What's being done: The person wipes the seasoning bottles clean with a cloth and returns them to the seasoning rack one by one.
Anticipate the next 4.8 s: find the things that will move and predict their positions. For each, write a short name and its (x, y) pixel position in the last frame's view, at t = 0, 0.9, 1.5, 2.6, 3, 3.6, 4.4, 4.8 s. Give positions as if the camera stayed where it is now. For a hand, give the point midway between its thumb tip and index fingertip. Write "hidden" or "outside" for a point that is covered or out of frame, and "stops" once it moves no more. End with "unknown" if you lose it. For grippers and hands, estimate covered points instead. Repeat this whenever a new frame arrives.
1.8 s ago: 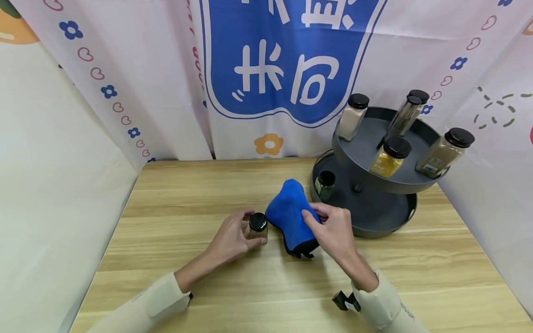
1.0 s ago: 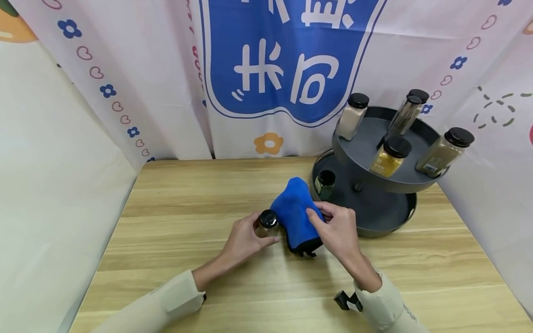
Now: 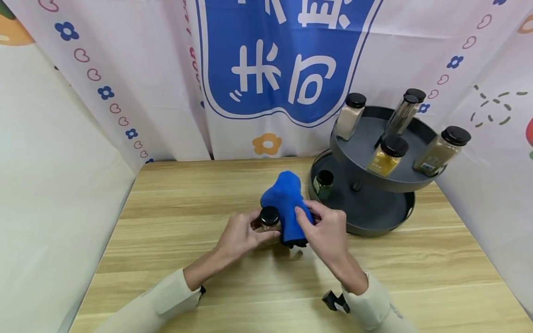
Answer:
blue cloth with black trim: (286, 206) (284, 224) (283, 203) (281, 207) (283, 201) (280, 203) (279, 235) (284, 226)
right hand: (289, 207) (279, 213) (282, 208) (279, 210) (282, 206) (279, 208) (272, 227) (280, 216)

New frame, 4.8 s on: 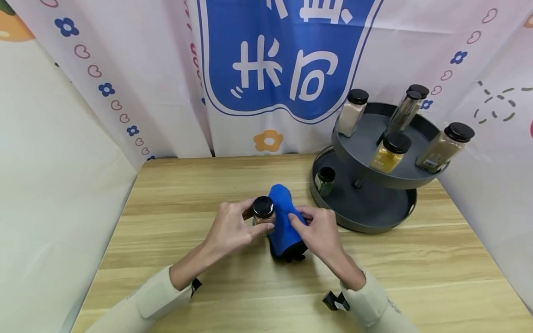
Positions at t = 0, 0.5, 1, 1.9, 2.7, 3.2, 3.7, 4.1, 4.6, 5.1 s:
brown spice jar with black lid: (263, 212) (261, 222) (262, 226) (261, 228) (267, 225) stops
blue cloth with black trim: (285, 223) (296, 216) (298, 215) (297, 216) (297, 216) (296, 216) (286, 212) (285, 215) stops
left hand: (262, 217) (260, 225) (261, 231) (256, 227) (266, 231) stops
right hand: (282, 213) (297, 208) (300, 206) (300, 207) (300, 208) (297, 209) (285, 211) (281, 212) stops

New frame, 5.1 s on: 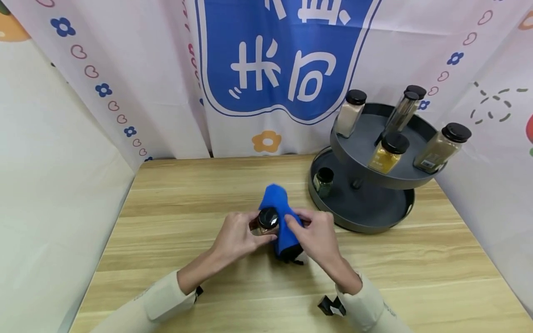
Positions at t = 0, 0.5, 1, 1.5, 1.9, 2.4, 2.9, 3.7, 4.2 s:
brown spice jar with black lid: (266, 222) (267, 222) (265, 223) (265, 222) (268, 219) (264, 220) (260, 228) stops
blue cloth with black trim: (284, 218) (283, 216) (282, 226) (281, 226) (280, 236) (283, 229) (288, 220) (293, 219) (294, 219)
right hand: (278, 215) (279, 213) (276, 219) (276, 218) (275, 230) (277, 220) (288, 213) (294, 212) (295, 212)

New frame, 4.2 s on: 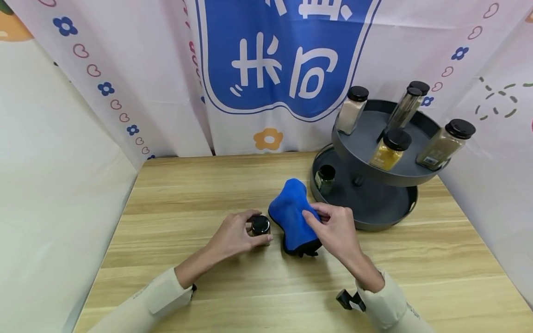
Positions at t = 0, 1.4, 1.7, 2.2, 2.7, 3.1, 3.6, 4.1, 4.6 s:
brown spice jar with black lid: (260, 228) (265, 228) (263, 229) (265, 210) (274, 211) stops
blue cloth with black trim: (295, 216) (296, 217) (295, 217) (301, 204) (304, 193) (301, 195) (301, 195) (302, 192) (305, 190)
left hand: (260, 227) (258, 230) (256, 229) (260, 211) stops
right hand: (296, 210) (298, 210) (298, 210) (302, 202) (308, 196) (302, 206) (302, 206) (305, 204) (306, 201)

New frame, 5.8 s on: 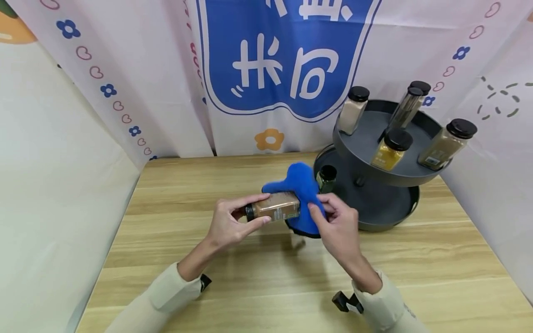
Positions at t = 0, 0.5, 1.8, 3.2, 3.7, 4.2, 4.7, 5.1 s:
brown spice jar with black lid: (274, 208) (274, 210) (261, 219) (261, 248) stops
blue cloth with black trim: (301, 193) (304, 189) (293, 213) (269, 149) (267, 157) (262, 174) (270, 185) (271, 184)
left hand: (260, 210) (261, 210) (253, 218) (257, 247) (260, 248) (262, 250) (263, 247) (259, 245)
right hand: (301, 204) (305, 200) (292, 205) (270, 136) (266, 150) (263, 182) (262, 201) (267, 208)

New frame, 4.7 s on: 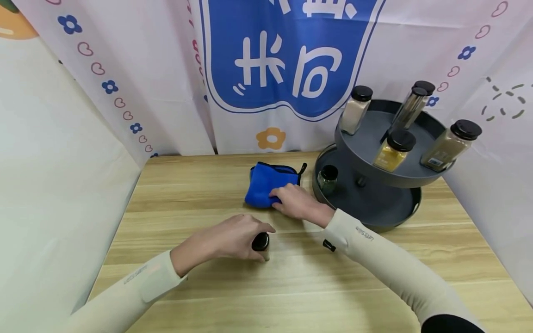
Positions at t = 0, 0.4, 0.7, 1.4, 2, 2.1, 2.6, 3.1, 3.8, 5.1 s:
brown spice jar with black lid: (261, 245) (260, 244) (260, 244) (259, 243) (271, 230) (276, 227) (302, 206) (325, 191) (344, 191) (344, 197)
left hand: (263, 246) (259, 244) (257, 245) (259, 250) (269, 237) (273, 234) (299, 214) (322, 197) (342, 194) (337, 204)
right hand: (263, 200) (267, 207) (285, 218) (358, 223) (367, 232) (365, 232) (354, 232) (348, 231) stops

